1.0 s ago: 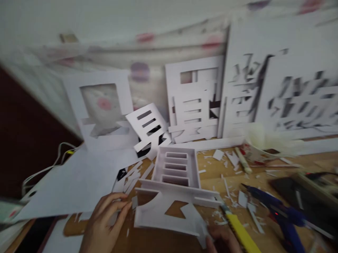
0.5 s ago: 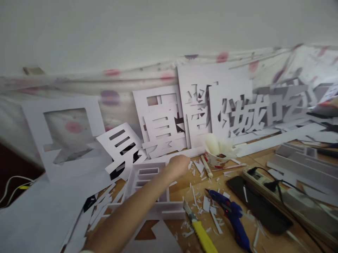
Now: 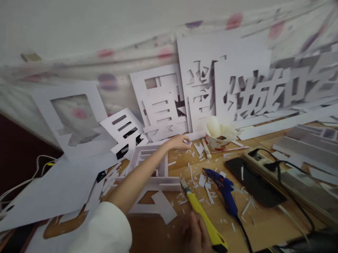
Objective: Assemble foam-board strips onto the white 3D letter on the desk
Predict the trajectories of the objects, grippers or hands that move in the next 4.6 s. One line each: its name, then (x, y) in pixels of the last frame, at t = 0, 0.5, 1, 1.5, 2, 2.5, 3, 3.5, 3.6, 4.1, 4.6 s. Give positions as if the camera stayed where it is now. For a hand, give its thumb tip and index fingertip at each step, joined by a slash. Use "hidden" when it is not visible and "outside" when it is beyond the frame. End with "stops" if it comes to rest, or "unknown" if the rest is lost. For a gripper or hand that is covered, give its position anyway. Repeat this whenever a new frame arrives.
short white foam-board strip: (186, 141) (159, 214) (161, 214) (161, 211) (143, 226) (153, 218) (154, 218) (156, 218) (156, 218) (156, 217) (154, 219)
left hand: (192, 148)/(191, 145) (164, 226)/(168, 213) (164, 229)/(167, 215) (162, 226)/(163, 205) (132, 242)/(132, 225) outside/(163, 240) outside/(162, 233) outside/(162, 233) outside/(162, 232) outside/(162, 229) outside/(162, 229)

